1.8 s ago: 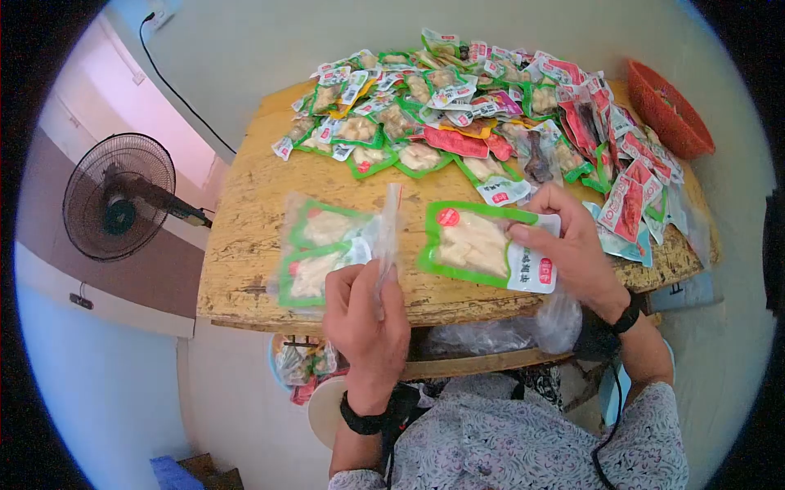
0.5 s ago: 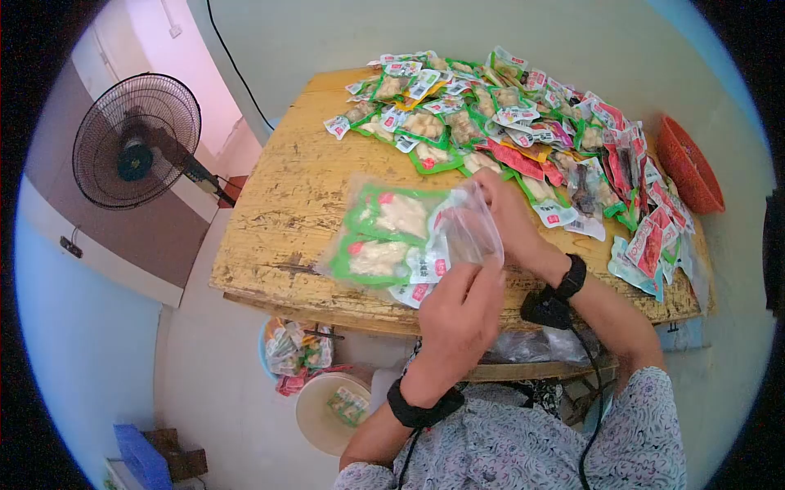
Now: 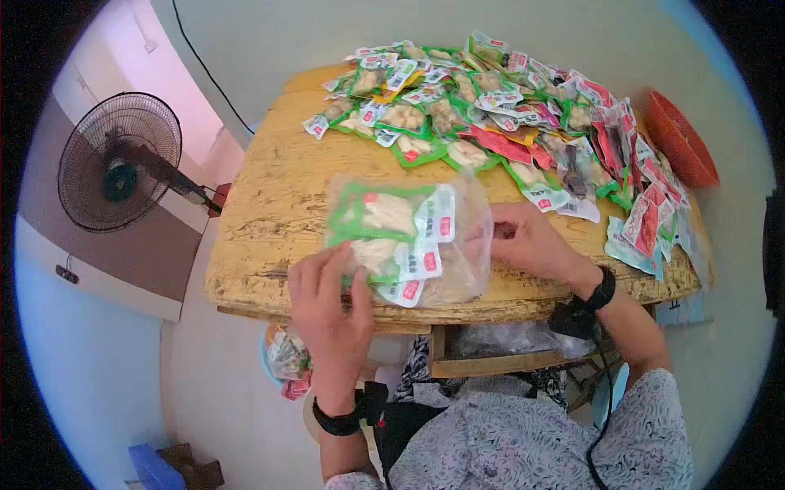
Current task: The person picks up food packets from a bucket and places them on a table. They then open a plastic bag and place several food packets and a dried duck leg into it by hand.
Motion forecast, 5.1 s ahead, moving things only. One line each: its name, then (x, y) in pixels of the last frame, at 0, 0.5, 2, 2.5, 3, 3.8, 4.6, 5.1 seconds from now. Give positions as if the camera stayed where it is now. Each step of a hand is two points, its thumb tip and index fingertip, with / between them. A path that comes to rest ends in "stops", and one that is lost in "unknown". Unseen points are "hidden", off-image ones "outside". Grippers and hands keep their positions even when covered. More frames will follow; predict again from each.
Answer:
clear zip bag with green food packets: (407, 241) (402, 236) (416, 246) (431, 245) (435, 245) (391, 252) (379, 254) (383, 240)
green food packet: (395, 213) (391, 214) (410, 219) (410, 219) (415, 219) (402, 224) (381, 220) (397, 209)
green food packet: (532, 180) (532, 180) (545, 229) (554, 249) (559, 255) (489, 292) (365, 267) (367, 254)
left hand: (353, 272)/(343, 249) (390, 306)/(367, 256) (390, 295)/(386, 244) (372, 295)/(361, 237) (487, 309)/(468, 266) (437, 298)/(434, 283) (448, 319)/(454, 297) (418, 299)/(418, 290)
right hand: (475, 248)/(473, 239) (448, 252)/(449, 243) (584, 240)/(573, 231) (581, 241)/(587, 211) (580, 256)/(583, 245) (514, 289)/(513, 278) (419, 279)/(404, 269) (455, 265)/(433, 265)

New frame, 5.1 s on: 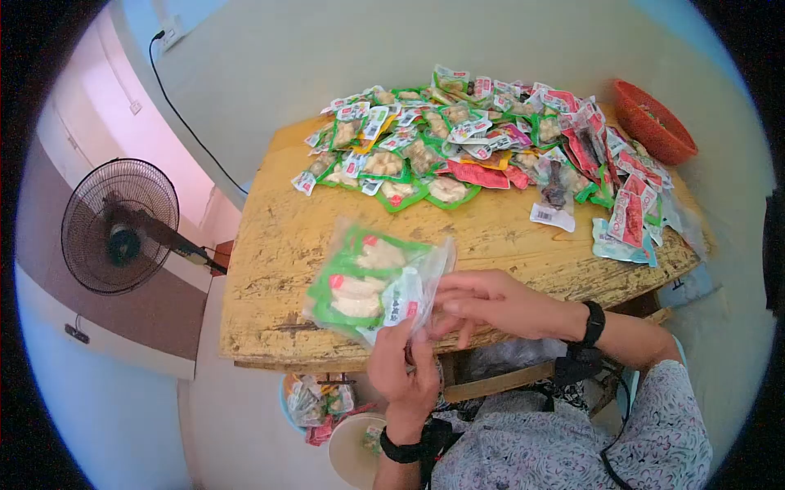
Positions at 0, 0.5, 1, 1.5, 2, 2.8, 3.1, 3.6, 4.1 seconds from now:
clear zip bag with green food packets: (378, 284) (384, 285) (406, 284) (418, 300) (418, 300) (434, 280) (421, 283) (431, 293) (419, 282)
green food packet: (386, 255) (392, 253) (406, 250) (410, 260) (410, 260) (429, 252) (420, 251) (393, 266) (377, 260)
green food packet: (365, 299) (370, 297) (384, 294) (386, 300) (386, 300) (400, 293) (395, 294) (386, 309) (377, 301)
green food packet: (448, 189) (444, 191) (487, 202) (512, 287) (560, 339) (523, 293) (489, 287) (428, 270) (427, 257)
left hand: (418, 332)/(416, 324) (423, 327)/(421, 323) (438, 329)/(419, 308) (533, 334)/(514, 307) (549, 359)/(553, 328) (464, 319)/(457, 312) (449, 318)/(443, 312) (500, 309)/(502, 296) (451, 311)/(440, 290)
right hand: (446, 297)/(427, 300) (474, 205)/(473, 198) (535, 179)/(543, 186) (584, 288)/(570, 281) (591, 331)/(567, 283) (566, 277)/(552, 245) (538, 274)/(525, 242) (480, 277)/(466, 246) (471, 280)/(456, 201)

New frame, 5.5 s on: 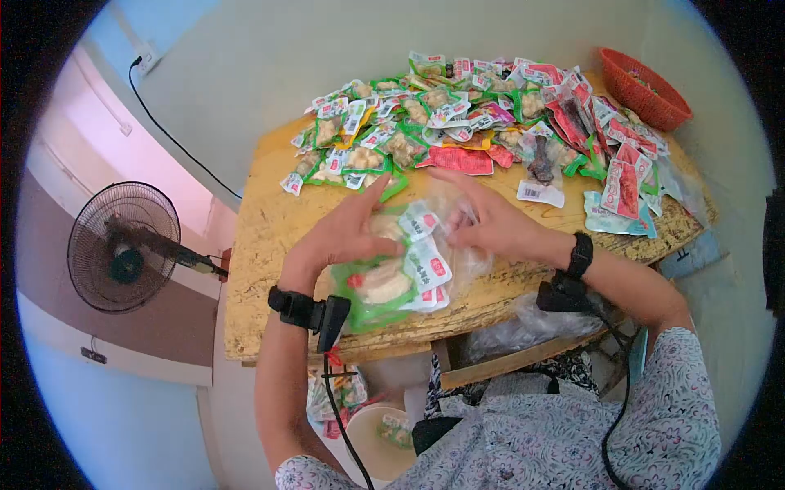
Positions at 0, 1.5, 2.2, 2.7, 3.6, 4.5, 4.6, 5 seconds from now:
clear zip bag with green food packets: (405, 261) (431, 125) (444, 144) (448, 155) (438, 137) (454, 99) (450, 94) (446, 88)
left hand: (399, 252)/(384, 175) (438, 186)/(413, 153) (445, 199)/(422, 169) (448, 231)/(436, 186) (415, 163)/(407, 141) (359, 68)/(357, 55) (347, 62)/(345, 50) (348, 59)/(338, 44)
right hand: (455, 236)/(433, 168) (471, 178)/(461, 115) (488, 178)/(467, 137) (485, 179)/(454, 151) (477, 136)/(467, 123) (514, 38)/(506, 31) (506, 23)/(501, 18) (500, 21)/(498, 17)

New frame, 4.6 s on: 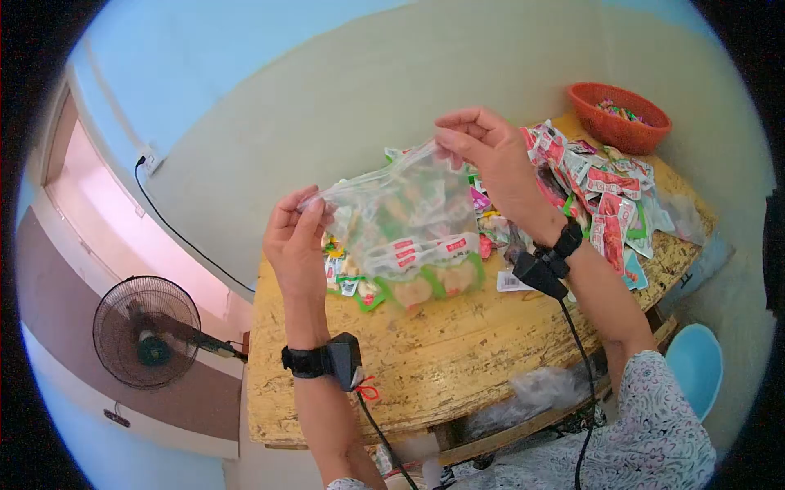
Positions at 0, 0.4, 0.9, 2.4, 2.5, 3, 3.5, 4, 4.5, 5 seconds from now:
clear zip bag with green food packets: (402, 227) (400, 218) (399, 214) (412, 260) (412, 261) (399, 225) (402, 241) (442, 251) (418, 242) (416, 236)
left hand: (312, 205)/(310, 190) (313, 199)/(303, 182) (307, 196)/(297, 175) (338, 303)/(349, 284) (341, 302)/(347, 285) (335, 230)/(323, 221) (350, 203)/(336, 169) (412, 202)/(410, 198) (336, 223)/(330, 222) (340, 227)/(330, 212)
right hand: (443, 138)/(440, 128) (441, 130)/(440, 123) (439, 143)/(438, 146) (468, 236)/(459, 223) (474, 232)/(462, 221) (458, 172)/(460, 169) (434, 178)/(437, 175) (441, 193)/(438, 182) (447, 168)/(449, 165) (450, 161)/(453, 160)

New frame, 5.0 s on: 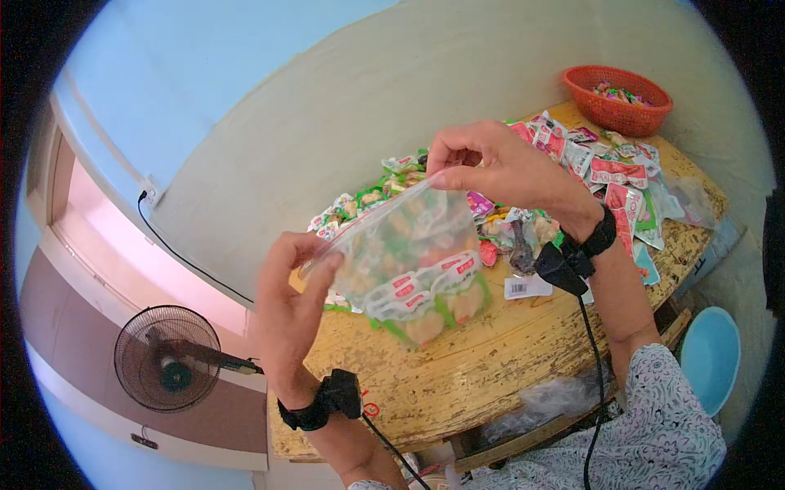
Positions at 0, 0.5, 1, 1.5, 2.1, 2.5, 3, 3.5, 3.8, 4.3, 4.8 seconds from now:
clear zip bag with green food packets: (408, 263) (407, 264) (411, 272) (411, 269) (424, 294) (435, 301) (441, 300) (327, 403) outside outside outside
left hand: (333, 261)/(322, 246) (320, 260)/(315, 253) (326, 263)/(324, 252) (394, 327)/(376, 277) (381, 312)/(365, 282) (422, 311)/(396, 265) (430, 298)/(414, 301) (293, 416)/(302, 407) outside outside outside
right hand: (436, 182)/(440, 179) (439, 187)/(443, 181) (441, 198)/(444, 201) (438, 200)/(446, 209) (451, 251)/(460, 243) (451, 269)/(453, 262) (454, 268)/(451, 262) (414, 287)/(419, 279) (417, 362)/(417, 349) (397, 388)/(376, 372) (412, 401)/(375, 370)

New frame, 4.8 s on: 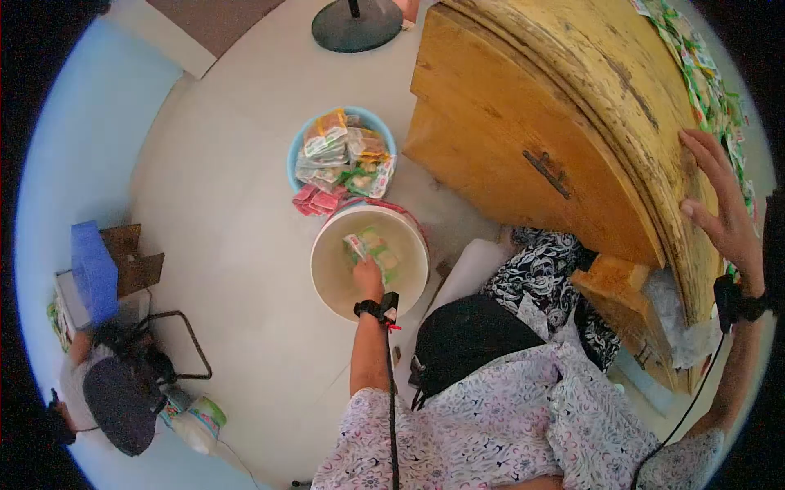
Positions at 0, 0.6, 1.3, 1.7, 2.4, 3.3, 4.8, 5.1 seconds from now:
empty clear zip bag: (691, 339) (691, 339) (691, 339) (691, 339) (691, 339) (717, 317) (719, 185) (728, 195)
left hand: (372, 255)/(372, 264) (370, 258)/(368, 259) (387, 264)/(386, 247) (393, 219)/(392, 214) (613, 332)/(628, 316) (737, 320)/(736, 313) (727, 185)/(725, 147) (733, 150)/(715, 116)
right hand: (685, 207)/(687, 140) (688, 216)/(694, 151) (694, 221)/(692, 146) (685, 221)/(691, 152) (732, 347)/(753, 294) (707, 361)/(738, 316) (740, 224)/(735, 221) (753, 251)/(751, 243)

